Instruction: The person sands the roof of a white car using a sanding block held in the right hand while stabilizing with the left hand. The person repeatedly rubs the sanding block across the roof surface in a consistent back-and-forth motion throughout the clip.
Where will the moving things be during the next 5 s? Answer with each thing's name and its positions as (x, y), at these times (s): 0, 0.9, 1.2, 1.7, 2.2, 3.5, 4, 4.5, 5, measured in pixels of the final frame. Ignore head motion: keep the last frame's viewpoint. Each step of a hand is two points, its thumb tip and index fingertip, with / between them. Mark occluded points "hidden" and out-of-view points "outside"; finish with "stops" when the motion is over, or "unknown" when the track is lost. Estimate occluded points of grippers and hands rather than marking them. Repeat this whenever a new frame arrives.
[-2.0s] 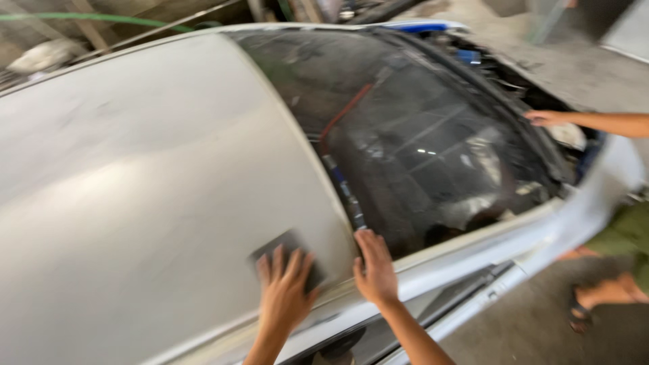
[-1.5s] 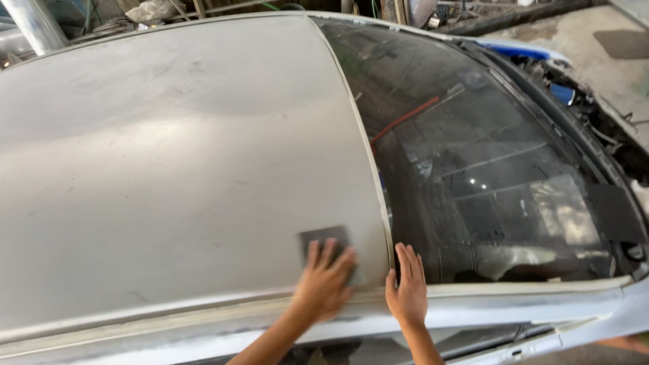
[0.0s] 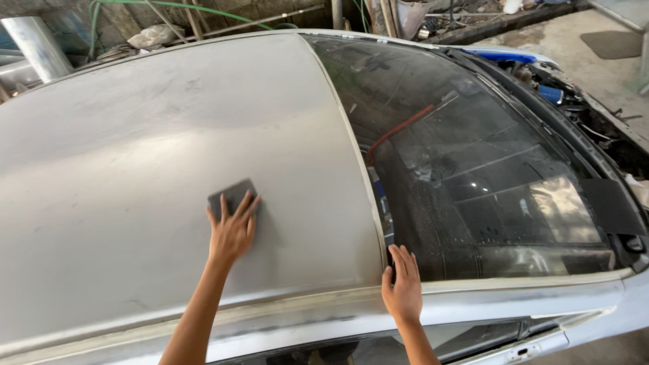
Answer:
dark gray sandpaper pad: (234, 204) (338, 231) (185, 253) (163, 241) (238, 230) (186, 223) (266, 232) (237, 262) (132, 271)
left hand: (264, 221)/(267, 196) (349, 262)/(351, 233) (217, 265)/(214, 233) (197, 252)/(195, 222) (258, 264)/(255, 231) (212, 244)/(207, 215) (282, 262)/(279, 230) (251, 292)/(250, 257) (165, 283)/(157, 253)
right hand: (390, 266)/(391, 247) (391, 261)/(392, 242) (392, 261)/(394, 242) (353, 257)/(358, 236) (354, 255)/(358, 237) (359, 257)/(362, 239) (360, 256)/(363, 238) (360, 258)/(363, 240) (357, 260)/(360, 241)

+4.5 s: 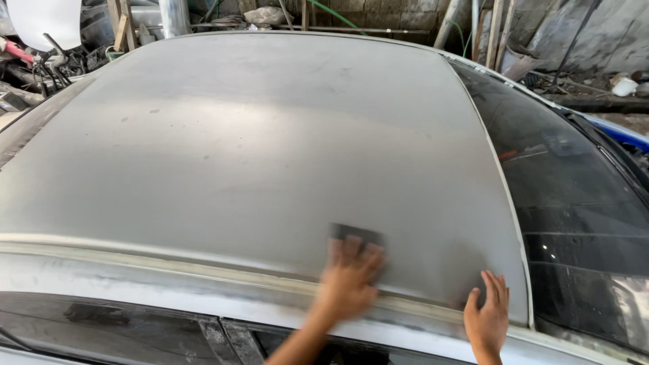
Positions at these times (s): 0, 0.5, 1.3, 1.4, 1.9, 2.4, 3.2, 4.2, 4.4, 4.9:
dark gray sandpaper pad: (357, 249) (267, 224) (382, 255) (402, 241) (337, 233) (185, 224) (202, 215) (399, 266) (358, 214) (400, 260)
left hand: (363, 282)/(371, 250) (288, 245)/(292, 215) (386, 289)/(397, 255) (407, 278)/(412, 244) (347, 269)/(353, 237) (227, 218)/(214, 194) (235, 211)/(221, 188) (416, 306)/(420, 261) (372, 250)/(372, 217) (406, 300)/(414, 267)

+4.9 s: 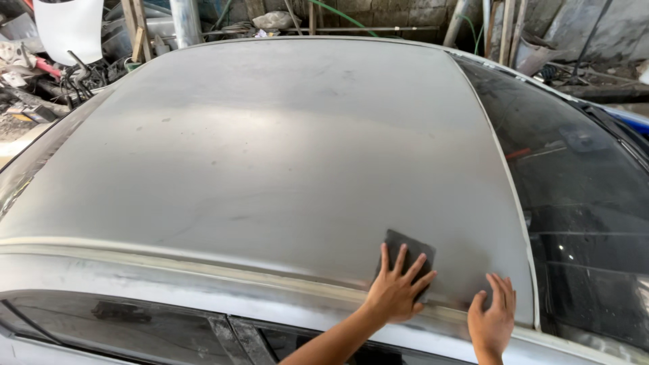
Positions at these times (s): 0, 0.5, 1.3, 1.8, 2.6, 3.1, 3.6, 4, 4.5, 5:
dark gray sandpaper pad: (406, 261) (346, 240) (440, 246) (397, 257) (417, 230) (436, 263) (339, 239) (329, 192) (457, 233) (454, 271)
left hand: (412, 300)/(421, 267) (356, 270)/(364, 237) (443, 279)/(453, 251) (401, 289)/(408, 253) (421, 263)/(425, 231) (440, 291)/(442, 258) (359, 260)/(359, 229) (358, 211)/(354, 186) (463, 264)/(468, 235) (458, 300)/(467, 269)
right hand: (484, 291)/(489, 275) (483, 291)/(487, 276) (485, 293)/(488, 277) (482, 291)/(486, 276) (478, 296)/(480, 280) (474, 295)/(479, 277) (520, 301)/(527, 281) (519, 307)/(524, 287) (515, 306)/(518, 285) (511, 306)/(517, 285)

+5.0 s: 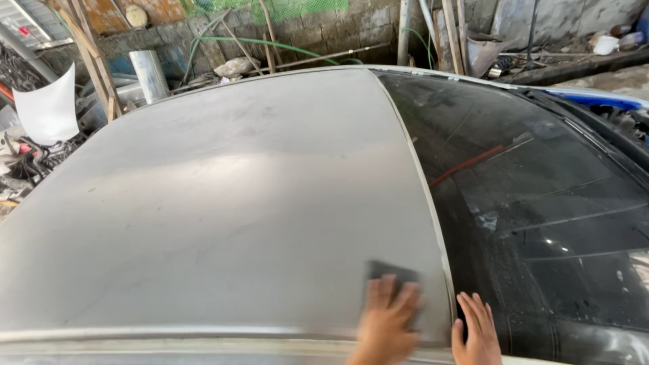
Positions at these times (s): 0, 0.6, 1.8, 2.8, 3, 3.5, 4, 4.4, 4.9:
dark gray sandpaper pad: (391, 290) (380, 286) (373, 268) (397, 312) (394, 255) (372, 227) (331, 240) (336, 264) (333, 253)
left hand: (399, 321)/(403, 285) (395, 310)/(390, 272) (389, 295)/(386, 260) (336, 319)/(343, 303) (330, 322)/(339, 306) (326, 331)/(338, 315) (328, 326)/(338, 313) (327, 327)/(339, 313) (324, 317)/(335, 307)
right hand: (459, 317)/(461, 293) (458, 318)/(459, 295) (459, 310)/(462, 289) (392, 351)/(388, 297) (390, 293)/(387, 256) (377, 255)/(370, 228) (347, 266)/(334, 238) (351, 289)/(339, 261) (350, 274)/(339, 247)

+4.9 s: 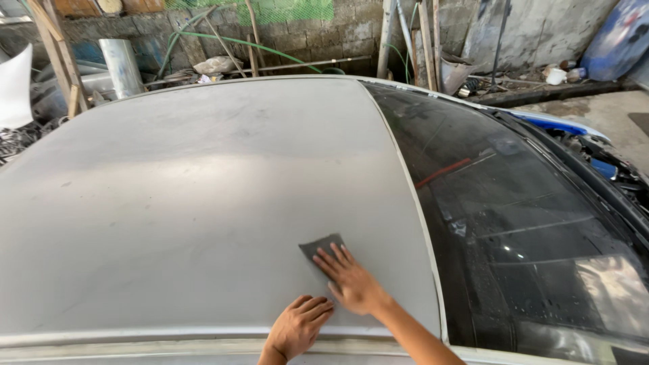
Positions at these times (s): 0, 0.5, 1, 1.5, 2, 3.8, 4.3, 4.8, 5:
dark gray sandpaper pad: (327, 257) (338, 277) (324, 302) (335, 285) (384, 286) hidden hidden hidden (398, 293)
left hand: (319, 319)/(330, 309) (313, 332)/(325, 311) (309, 335)/(318, 317) (309, 334)/(319, 316) (311, 325)/(323, 308) (304, 328)/(310, 304) (322, 319)/(327, 298) (316, 324)/(326, 306) (315, 323)/(325, 307)
right hand: (342, 277)/(332, 251) (354, 312)/(338, 274) (334, 332)/(320, 293) (337, 311)/(334, 277) (374, 311)/(377, 271) unknown

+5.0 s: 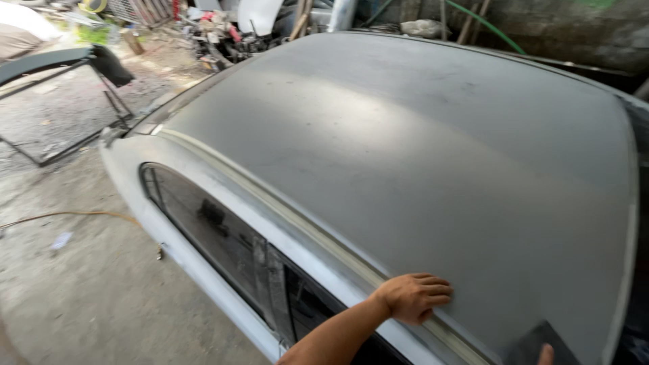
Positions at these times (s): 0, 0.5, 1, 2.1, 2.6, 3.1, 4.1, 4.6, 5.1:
dark gray sandpaper pad: (540, 348) (556, 316) (597, 335) (453, 248) (466, 236) (511, 215) (557, 206) (556, 201) (555, 199)
left hand: (430, 304)/(449, 298) (440, 311)/(463, 305) (434, 303)/(455, 298) (430, 313)/(453, 306) (429, 315)/(456, 310) (429, 313)/(455, 310) (422, 316)/(449, 315) (421, 319)/(445, 317) (418, 322)/(444, 318)
right hand: (498, 329)/(527, 304) (514, 331)/(538, 300) (542, 335)/(563, 306) (461, 283)/(462, 252) (478, 268)/(481, 238) (503, 248)/(507, 222) (531, 228)/(541, 208) (519, 216)/(542, 199) (529, 215)/(540, 198)

